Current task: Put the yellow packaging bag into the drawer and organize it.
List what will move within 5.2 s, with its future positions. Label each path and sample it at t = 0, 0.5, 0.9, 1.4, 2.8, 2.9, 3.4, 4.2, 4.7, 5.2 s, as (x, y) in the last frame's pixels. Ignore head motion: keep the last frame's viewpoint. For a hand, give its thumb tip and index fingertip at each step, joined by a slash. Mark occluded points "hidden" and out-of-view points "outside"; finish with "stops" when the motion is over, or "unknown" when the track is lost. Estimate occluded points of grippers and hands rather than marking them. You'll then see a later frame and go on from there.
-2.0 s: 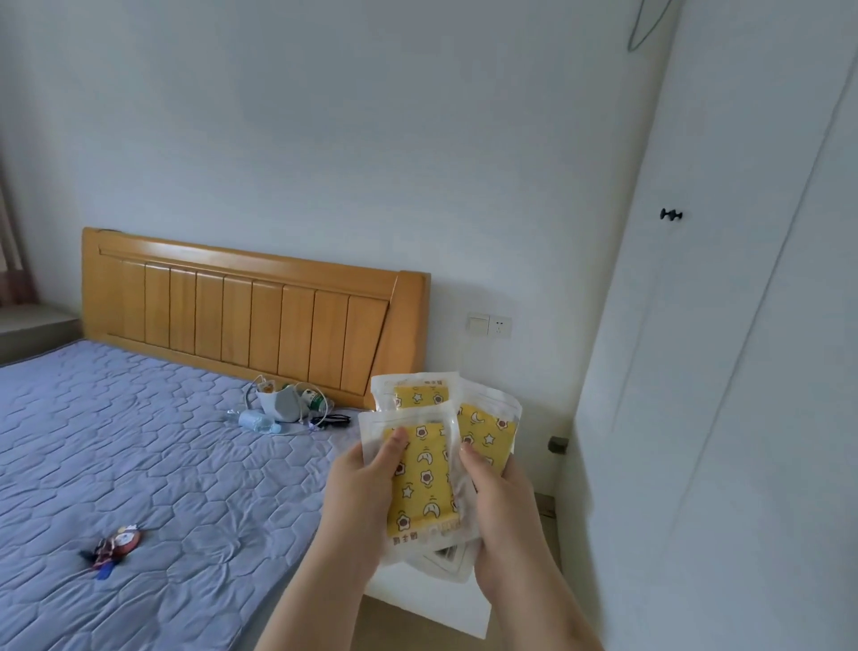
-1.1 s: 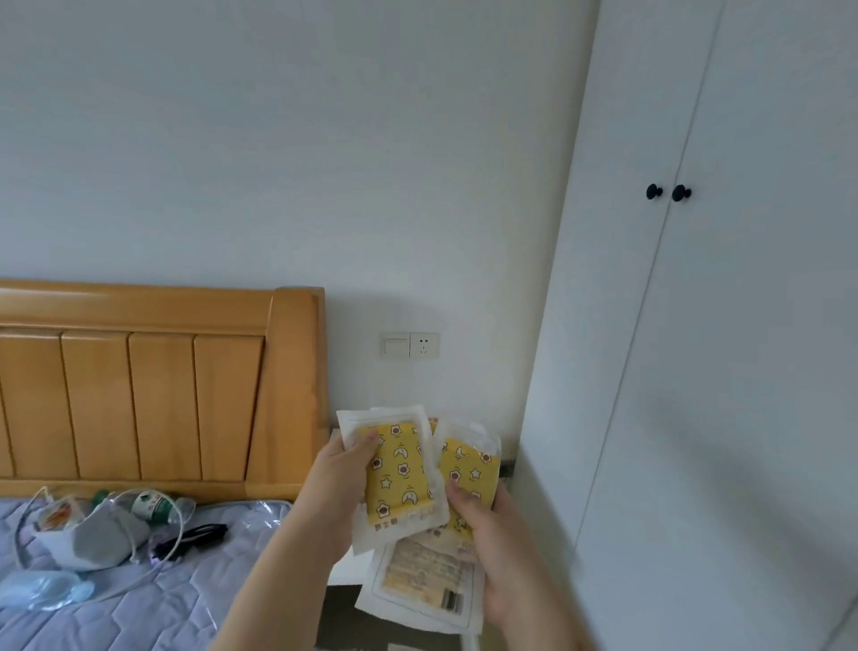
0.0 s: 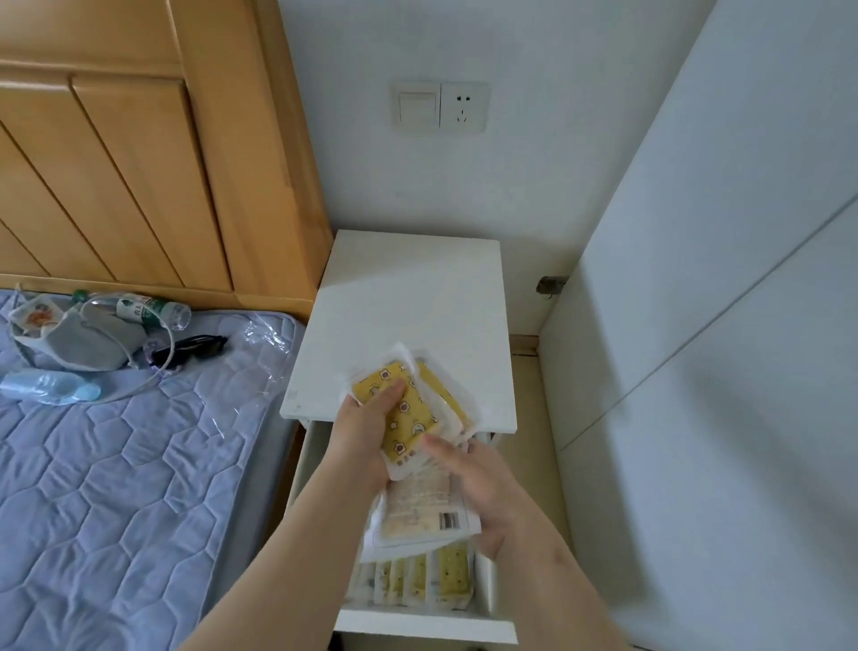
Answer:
bunch of yellow packaging bags: (406, 413) (377, 447) (422, 480) (418, 468) (429, 476) (428, 477) (433, 483) (409, 478) (420, 481) (420, 484)
single yellow packaging bag: (422, 507) (460, 508) (444, 531) (438, 530) (460, 505) (460, 506) (461, 505) (450, 489) stops
left hand: (406, 380)/(401, 377) (388, 438)/(377, 433) (432, 479)/(426, 479) (411, 470)/(408, 472) (418, 501)/(423, 450) (416, 499)/(415, 450) (437, 482)/(449, 458) (387, 478)/(387, 476) (417, 485)/(409, 486) (412, 488)/(404, 455)
right hand: (416, 438)/(403, 437) (462, 474)/(458, 466) (433, 485)/(430, 485) (428, 493)/(431, 484) (464, 498)/(461, 490) (464, 498)/(461, 489) (466, 498)/(463, 490) (449, 494)/(442, 492) (452, 507)/(454, 507) (444, 504)/(446, 483)

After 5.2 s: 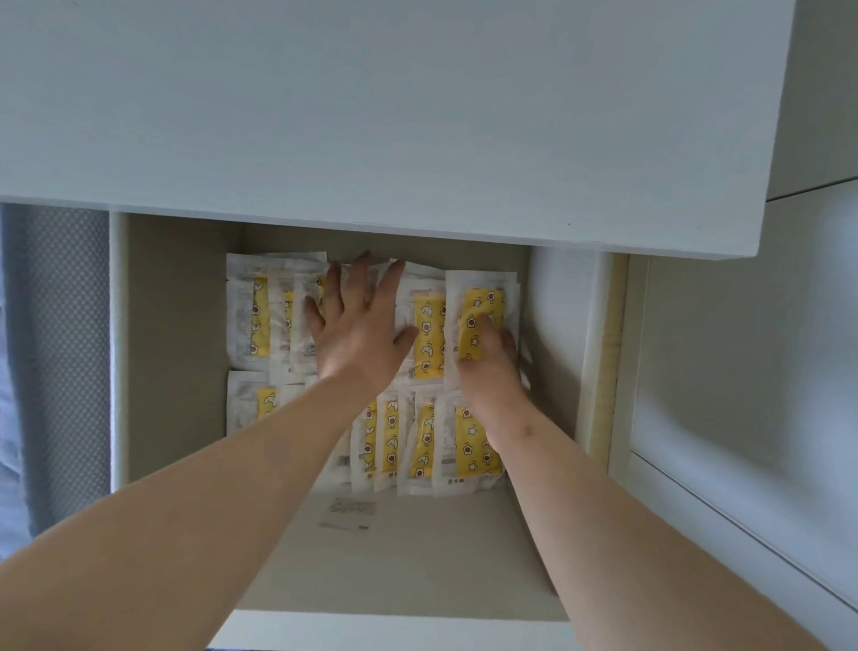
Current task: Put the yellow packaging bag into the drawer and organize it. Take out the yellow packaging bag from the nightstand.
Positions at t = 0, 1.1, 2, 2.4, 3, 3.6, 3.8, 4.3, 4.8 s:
bunch of yellow packaging bags: (426, 333) (426, 338) (375, 338) (375, 338) hidden hidden hidden hidden hidden
left hand: (411, 319)/(394, 257) (426, 306)/(407, 253) (328, 314)/(313, 241) (500, 537)/(486, 439) unknown
right hand: (469, 349)/(473, 305) (459, 353)/(477, 305) (397, 361)/(438, 321) outside/(610, 596) unknown

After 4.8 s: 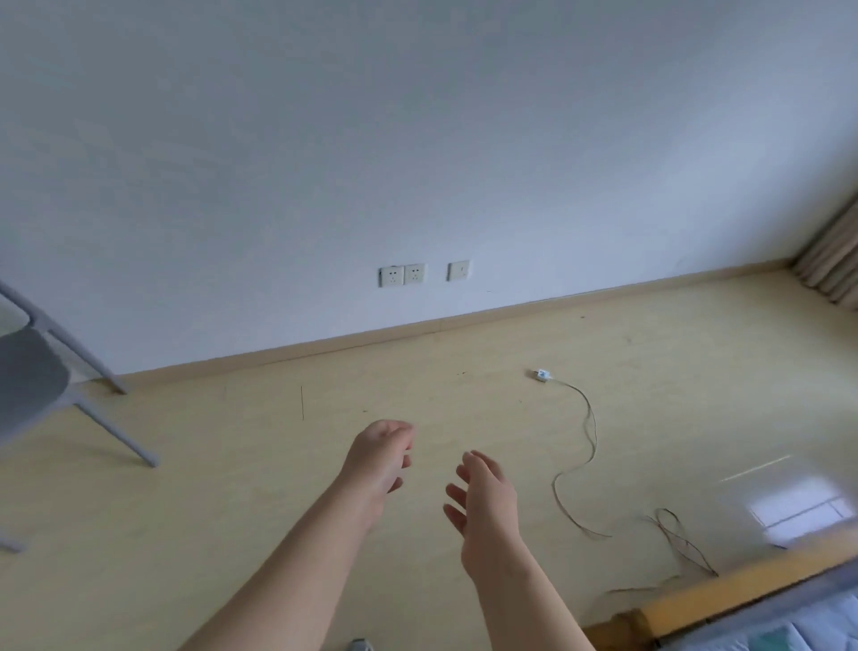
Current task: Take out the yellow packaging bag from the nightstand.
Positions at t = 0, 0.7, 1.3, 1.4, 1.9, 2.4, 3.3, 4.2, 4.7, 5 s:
left hand: (409, 426)/(416, 430) (586, 249)/(589, 252) (735, 204)/(738, 205) (757, 207)/(761, 208) outside outside outside outside outside outside
right hand: (467, 459)/(463, 451) (623, 279)/(619, 277) (763, 223)/(762, 225) (783, 228)/(783, 231) outside outside outside outside outside outside

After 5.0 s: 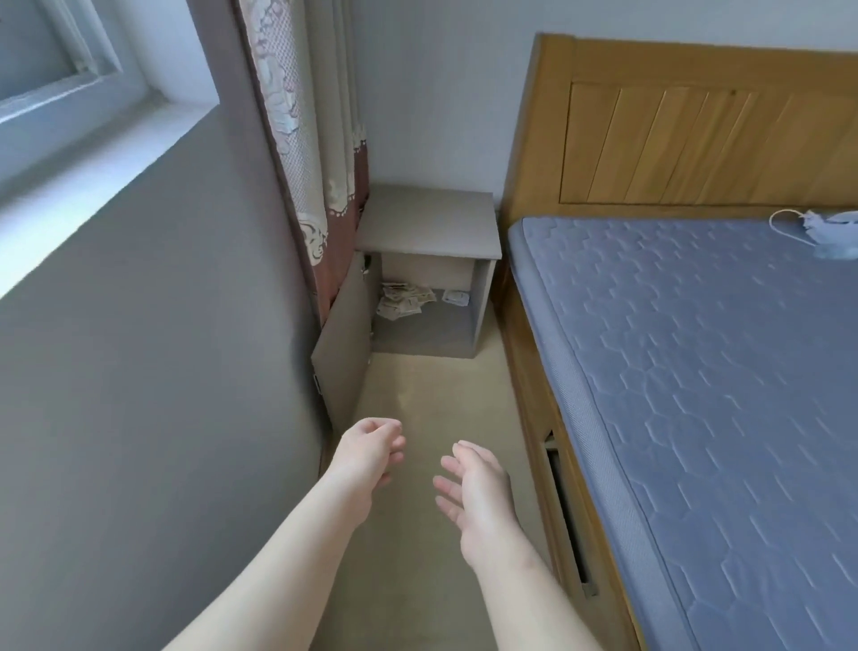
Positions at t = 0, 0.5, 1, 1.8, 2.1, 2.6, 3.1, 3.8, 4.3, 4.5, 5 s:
bunch of yellow packaging bags: (399, 305) (399, 305) (399, 305) (399, 305) (399, 305) (395, 305) (408, 314) (425, 330) (420, 333) stops
left hand: (394, 426)/(404, 427) (409, 294)/(415, 290) (401, 253)/(404, 252) (402, 330)/(400, 323) (402, 334)/(393, 325) (403, 337)/(394, 324) (403, 326)/(392, 321) (416, 350)/(414, 332) (406, 334)/(406, 335) (413, 343)/(412, 341) (408, 338)/(403, 339)
right hand: (457, 452)/(452, 442) (452, 305)/(449, 301) (434, 259)/(433, 259) (427, 331)/(427, 330) (420, 325)/(420, 322) (392, 311)/(391, 297) (413, 333)/(412, 320) (432, 349)/(427, 336) (436, 349)/(431, 338) (431, 353)/(424, 343) (416, 352)/(420, 334)

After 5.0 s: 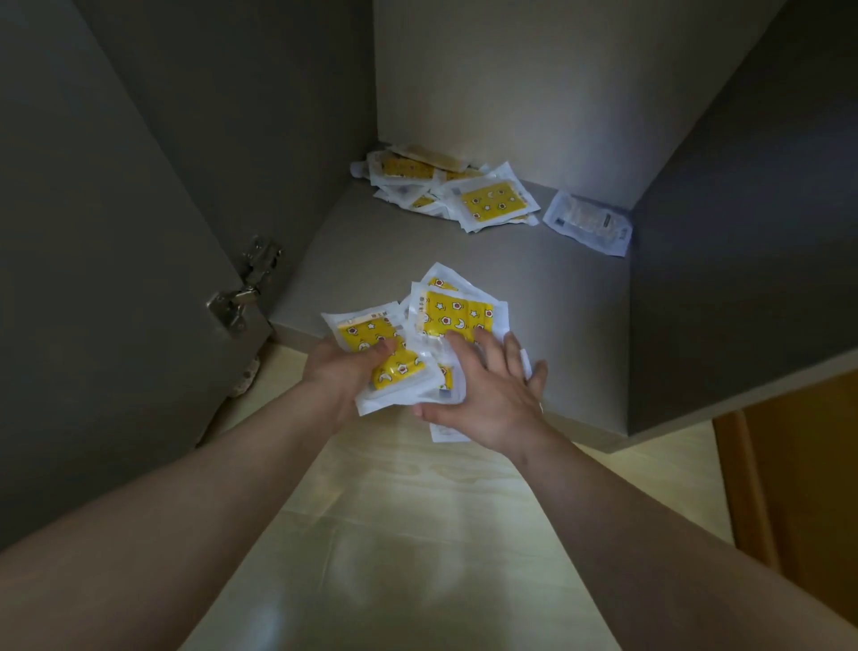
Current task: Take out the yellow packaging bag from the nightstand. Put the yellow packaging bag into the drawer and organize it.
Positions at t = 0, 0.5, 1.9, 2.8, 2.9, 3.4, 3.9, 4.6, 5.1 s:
bunch of yellow packaging bags: (422, 342) (400, 293) hidden hidden hidden hidden hidden hidden hidden
left hand: (395, 338)/(379, 333) (392, 285)/(379, 291) unknown
right hand: (409, 406)/(445, 327) (412, 340)/(437, 276) unknown

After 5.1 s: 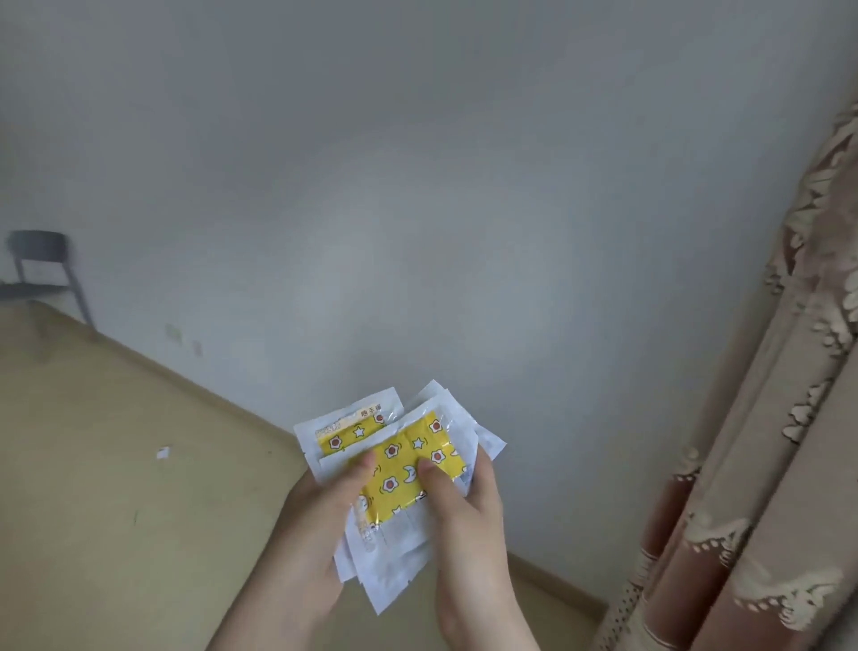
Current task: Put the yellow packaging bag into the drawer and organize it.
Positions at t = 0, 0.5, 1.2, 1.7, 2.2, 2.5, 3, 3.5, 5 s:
bunch of yellow packaging bags: (399, 477) (344, 336) (221, 265) (91, 255) outside outside outside outside hidden
left hand: (377, 453)/(393, 439) (332, 326)/(335, 319) (211, 258)/(212, 255) (80, 248)/(75, 248) outside outside outside outside unknown
right hand: (418, 467)/(426, 426) (351, 330)/(356, 313) (225, 257)/(225, 250) (96, 250)/(92, 243) outside outside outside outside unknown

